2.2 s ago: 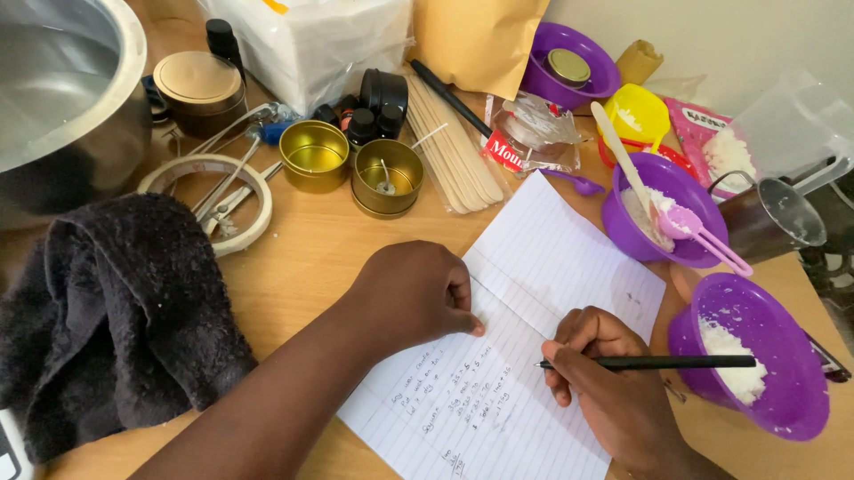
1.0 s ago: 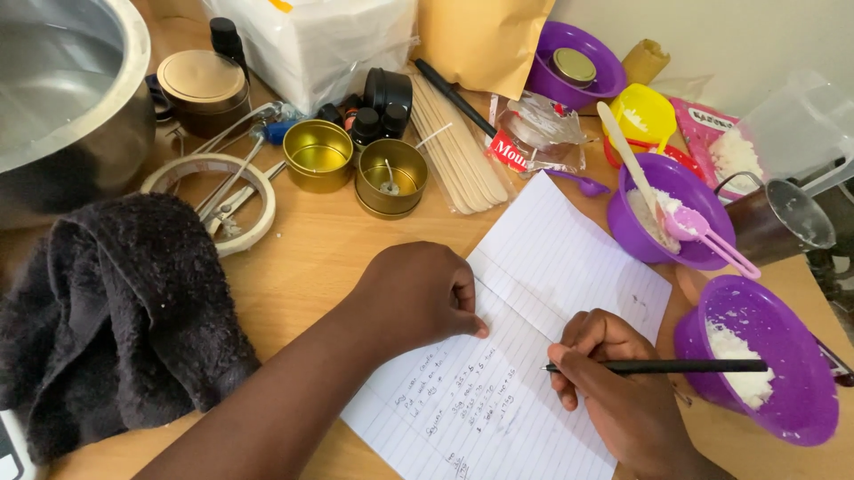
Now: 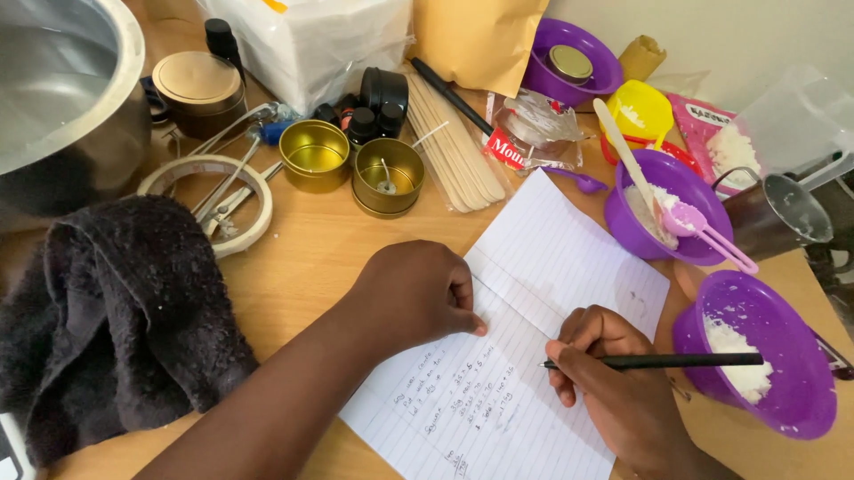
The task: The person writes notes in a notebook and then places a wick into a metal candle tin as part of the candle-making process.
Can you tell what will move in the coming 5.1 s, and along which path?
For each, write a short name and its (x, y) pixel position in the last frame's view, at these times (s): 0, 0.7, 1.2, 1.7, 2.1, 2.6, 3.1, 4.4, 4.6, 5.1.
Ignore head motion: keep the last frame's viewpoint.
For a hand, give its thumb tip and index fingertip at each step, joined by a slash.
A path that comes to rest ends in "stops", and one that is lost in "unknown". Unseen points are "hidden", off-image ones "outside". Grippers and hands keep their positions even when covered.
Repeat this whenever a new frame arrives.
black pen: (654, 361) (659, 348) (634, 378) (606, 393) (611, 404) (611, 396) (613, 400) (612, 389) (608, 396) (605, 432)
right hand: (549, 343)/(581, 363) (572, 325)/(575, 346) (530, 370)/(552, 372) (505, 388)/(536, 400) (507, 392)/(543, 404) (507, 384)/(538, 401) (511, 391)/(543, 401) (512, 395)/(541, 402) (507, 389)/(540, 401) (498, 437)/(535, 438)

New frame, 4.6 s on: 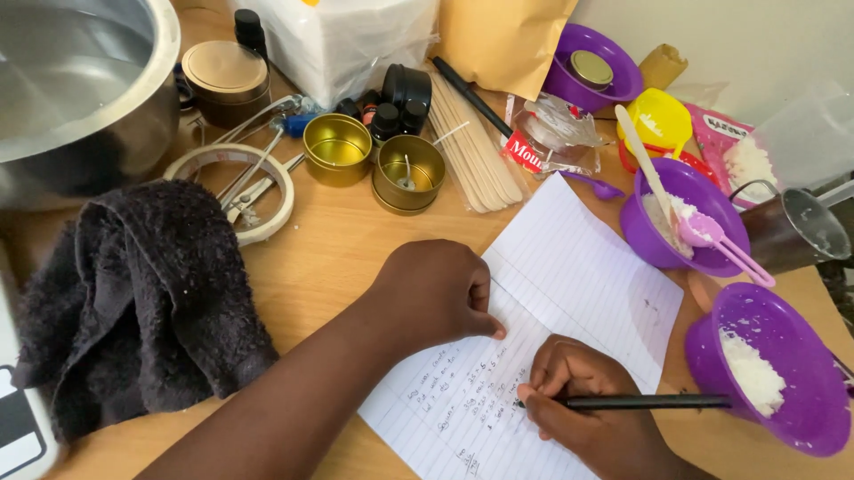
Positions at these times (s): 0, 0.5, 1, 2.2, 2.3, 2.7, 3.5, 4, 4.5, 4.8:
black pen: (624, 401) (622, 437) (624, 443) (624, 433) (625, 434) (627, 430) (626, 426) (624, 425) (622, 424) (631, 417)
right hand: (522, 390)/(555, 404) (512, 438)/(550, 440) (509, 429)/(554, 442) (512, 423)/(555, 437) (512, 422)/(561, 432) (515, 415)/(559, 428) (515, 412)/(555, 428) (514, 416)/(559, 428) (514, 417)/(556, 429) (527, 420)/(563, 425)

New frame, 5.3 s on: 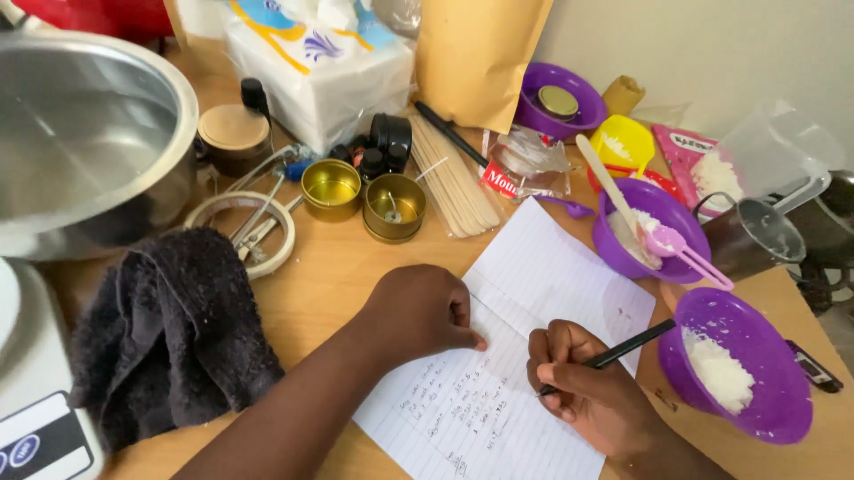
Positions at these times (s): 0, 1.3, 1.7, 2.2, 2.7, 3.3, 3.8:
black pen: (607, 357) (585, 424) (621, 399) (603, 262) (593, 267) (616, 256) (600, 261)
lined exercise book with red cover: (508, 347) (533, 341) (536, 335) (537, 342) (520, 344) (524, 343) (537, 343)
left hand: (483, 349)/(455, 335) (486, 349)/(457, 335) (490, 353)/(462, 335) (481, 282)/(473, 297) (415, 285)/(439, 223) (437, 291)/(470, 281) (447, 293)/(483, 299)
right hand: (539, 369)/(568, 370) (500, 410)/(535, 420) (529, 365)/(553, 376) (573, 317)/(582, 327) (585, 315)/(584, 304) (601, 309)/(591, 313) (595, 315)/(585, 314)

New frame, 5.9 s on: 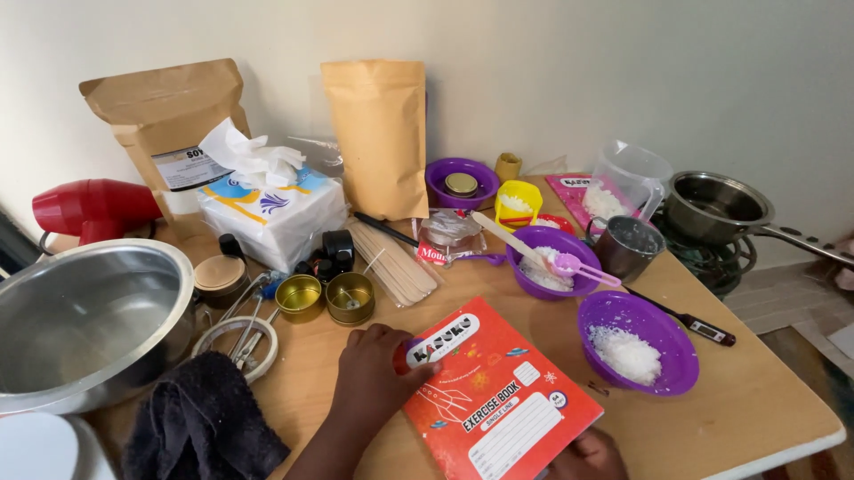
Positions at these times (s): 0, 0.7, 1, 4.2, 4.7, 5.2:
lined exercise book with red cover: (496, 396) (475, 404) (484, 426) outside stops
left hand: (438, 366)/(416, 342) (457, 432)/(402, 384) (437, 437)/(412, 406) unknown
right hand: (540, 436)/(529, 444) (557, 424)/(551, 405) (534, 441)/(521, 431) outside (431, 355)/(416, 359) (454, 272)/(470, 238)

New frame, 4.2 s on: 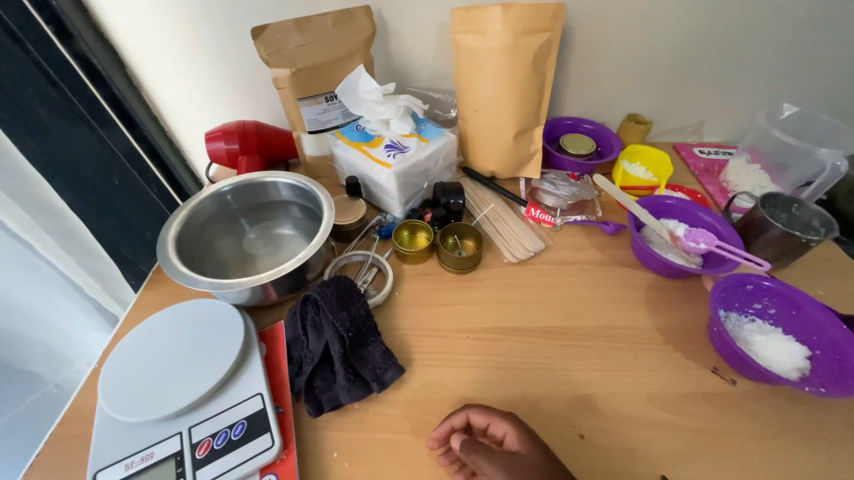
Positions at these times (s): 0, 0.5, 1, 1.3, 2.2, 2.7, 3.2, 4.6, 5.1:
clear mounting tape packet with red label: (560, 200) (560, 200) (560, 200) (560, 200) (562, 196) (558, 197) (544, 194) (534, 198) (534, 198)
small purple measuring spoon: (600, 225) (600, 225) (590, 224) (584, 224) hidden hidden hidden (582, 213) (582, 213)
right hand: (453, 440)/(438, 441) (538, 305)/(522, 307) (563, 231)/(586, 198) (563, 232)/(593, 219) (566, 214)/(575, 217) (565, 197)/(596, 198) (563, 181)/(566, 191) (586, 150)/(593, 155) (582, 162)/(579, 164)

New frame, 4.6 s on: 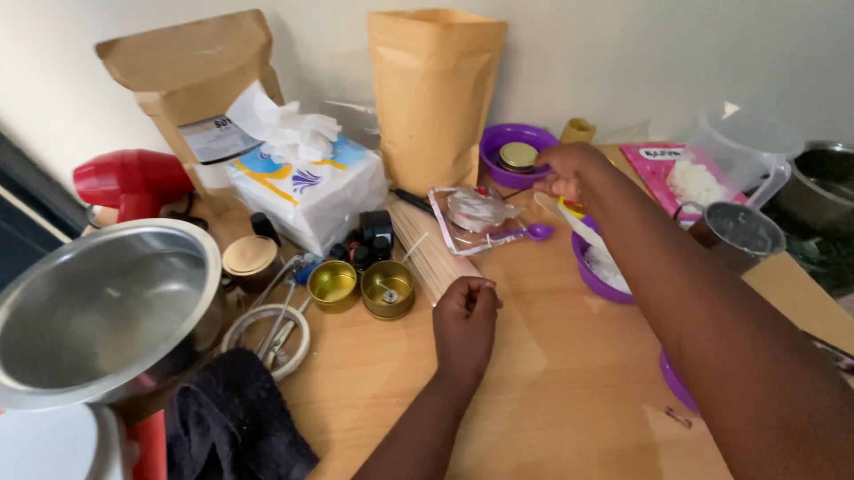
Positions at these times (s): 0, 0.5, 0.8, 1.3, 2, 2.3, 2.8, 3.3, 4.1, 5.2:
purple plastic bowl: (519, 155) (520, 154) (521, 144) (562, 119) (476, 333) (468, 356) (465, 364) (469, 363) (489, 376) (486, 376)
small jar with gold lid: (518, 157) (518, 157) (520, 145) (567, 126) (481, 351) (469, 361) (470, 375) (475, 363) (508, 328) (486, 350)
left hand: (486, 287)/(495, 289) (491, 287)/(499, 290) (492, 287)/(501, 289) (484, 294)/(492, 294) (411, 305)/(420, 304) (417, 324)/(417, 314) (412, 313)/(420, 307) (437, 322)/(441, 317) (498, 391)/(455, 291) (490, 382)/(485, 321)
right hand: (532, 161)/(541, 164) (530, 171)/(528, 172) (537, 161)/(535, 162) (604, 142)/(596, 147) (531, 337)/(522, 334) (522, 353)/(508, 345) (486, 379)/(473, 321) (470, 417)/(471, 303) (493, 356)/(519, 283) (466, 388)/(495, 307)

